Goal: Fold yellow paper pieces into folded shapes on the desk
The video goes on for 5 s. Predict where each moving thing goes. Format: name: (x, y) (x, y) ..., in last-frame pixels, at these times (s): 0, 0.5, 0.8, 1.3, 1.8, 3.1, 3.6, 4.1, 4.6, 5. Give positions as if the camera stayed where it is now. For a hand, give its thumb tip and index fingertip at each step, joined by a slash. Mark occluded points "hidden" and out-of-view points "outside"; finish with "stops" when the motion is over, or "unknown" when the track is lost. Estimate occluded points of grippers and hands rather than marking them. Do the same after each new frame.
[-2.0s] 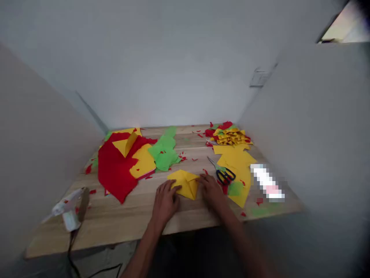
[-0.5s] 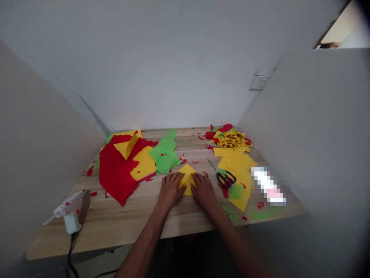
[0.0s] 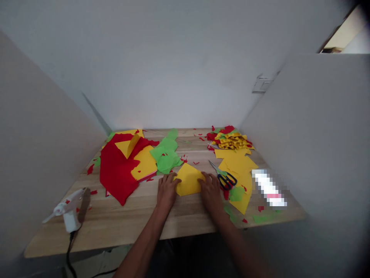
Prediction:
folded yellow paper: (188, 180) (189, 187) (189, 185) (188, 187) (186, 189) (186, 182) (185, 183) (183, 195) (183, 191) (186, 193)
left hand: (174, 185)/(181, 181) (184, 197)/(187, 184) (194, 204)/(190, 183) (194, 206)/(185, 183) (187, 202)/(185, 180) (184, 188)/(184, 177) (181, 192)/(188, 189) (178, 206)/(185, 203) (179, 204)/(182, 201) (181, 207)/(183, 199)
right hand: (204, 185)/(198, 179) (196, 194)/(190, 191) (187, 184)/(183, 174) (188, 174)/(189, 163) (188, 187)/(185, 174) (194, 180)/(192, 175) (189, 191)/(192, 179) (201, 216)/(186, 203) (193, 207)/(190, 206) (196, 202)/(195, 195)

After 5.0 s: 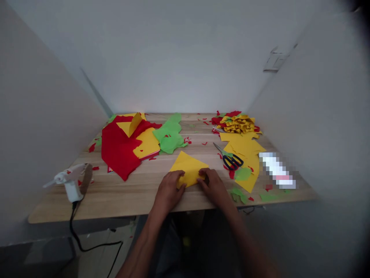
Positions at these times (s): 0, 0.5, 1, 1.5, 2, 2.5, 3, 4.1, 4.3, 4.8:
folded yellow paper: (188, 169) (187, 166) (195, 182) (192, 175) (191, 175) (195, 192) (196, 179) (195, 175) (199, 187) (190, 194)
left hand: (184, 182)/(185, 175) (189, 190)/(194, 183) (182, 188)/(185, 187) (183, 188)/(184, 184) (183, 192)/(185, 183) (173, 200)/(184, 184) (186, 196)/(187, 197) (199, 213)/(197, 192) (194, 202)/(194, 193) (180, 185)/(183, 184)
right hand: (200, 178)/(198, 172) (195, 184)/(189, 175) (202, 211)/(193, 192) (195, 184)/(198, 186) (197, 184)/(198, 185) (214, 205)/(204, 207) (204, 205)/(192, 198) (211, 208)/(209, 194) (216, 194)/(214, 182) (199, 176)/(193, 166)

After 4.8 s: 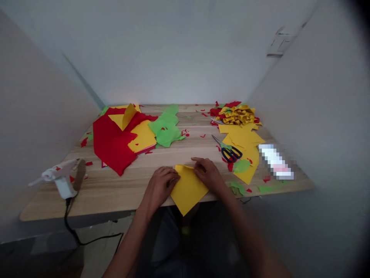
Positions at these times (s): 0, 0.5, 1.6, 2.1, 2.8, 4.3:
folded yellow paper: (187, 188) (186, 190) (200, 178) (196, 184) (197, 183) (192, 173)
left hand: (177, 180)/(180, 179) (175, 179)/(183, 171) (184, 184)/(187, 177) (187, 184)/(193, 170) (193, 183)/(198, 166) (194, 179)/(194, 163)
right hand: (197, 170)/(190, 161) (196, 175)/(186, 173) (206, 166)/(208, 155) (202, 175)/(194, 170) (206, 184)/(203, 171) (199, 174)/(194, 164)

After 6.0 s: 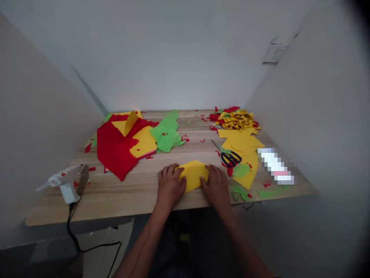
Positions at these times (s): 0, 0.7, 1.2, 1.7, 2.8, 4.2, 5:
folded yellow paper: (193, 175) (194, 176) (194, 176) (195, 177) (196, 180) (191, 185) (187, 180)
left hand: (183, 178)/(184, 170) (187, 179)/(188, 172) (186, 179)/(190, 174) (189, 183)/(189, 173) (191, 186)/(193, 174) (177, 194)/(179, 192) (178, 192)/(179, 191)
right hand: (204, 177)/(206, 167) (203, 177)/(204, 169) (203, 177)/(208, 165) (204, 175)/(210, 163) (205, 175)/(206, 166) (192, 210)/(186, 196) (194, 208)/(189, 199)

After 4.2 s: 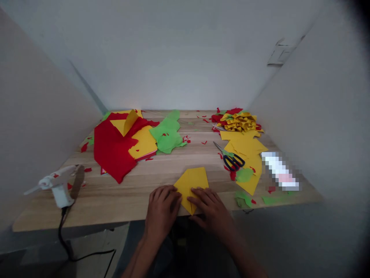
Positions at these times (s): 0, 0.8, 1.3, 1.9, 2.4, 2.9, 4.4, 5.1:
folded yellow paper: (193, 188) (189, 184) (191, 186) (190, 191) (188, 189) (188, 193) (192, 190) (192, 198)
left hand: (178, 199)/(180, 196) (179, 196)/(179, 194) (181, 199)/(183, 194) (181, 203)/(183, 202) (188, 215)/(189, 200) (184, 205)/(184, 202) (188, 200)/(185, 187) (175, 206)/(189, 187)
right hand: (193, 216)/(187, 201) (196, 213)/(190, 204) (192, 215)/(189, 205) (198, 216)/(192, 207) (202, 211)/(195, 196) (197, 215)/(191, 211) (203, 200)/(201, 187) (210, 199)/(199, 192)

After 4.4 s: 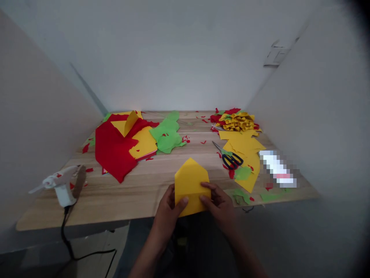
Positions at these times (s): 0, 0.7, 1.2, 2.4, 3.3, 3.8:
folded yellow paper: (191, 188) (191, 196) (187, 192) (189, 186) (195, 217) (218, 242)
left hand: (188, 196)/(185, 185) (175, 204)/(189, 185) (178, 198)/(185, 181) (181, 199)/(186, 186) (184, 202)/(181, 197) (194, 206)/(189, 189)
right hand: (202, 197)/(200, 185) (209, 197)/(199, 190) (198, 211)/(190, 200) (199, 210)/(193, 195) (204, 196)/(201, 195) (191, 205)/(188, 198)

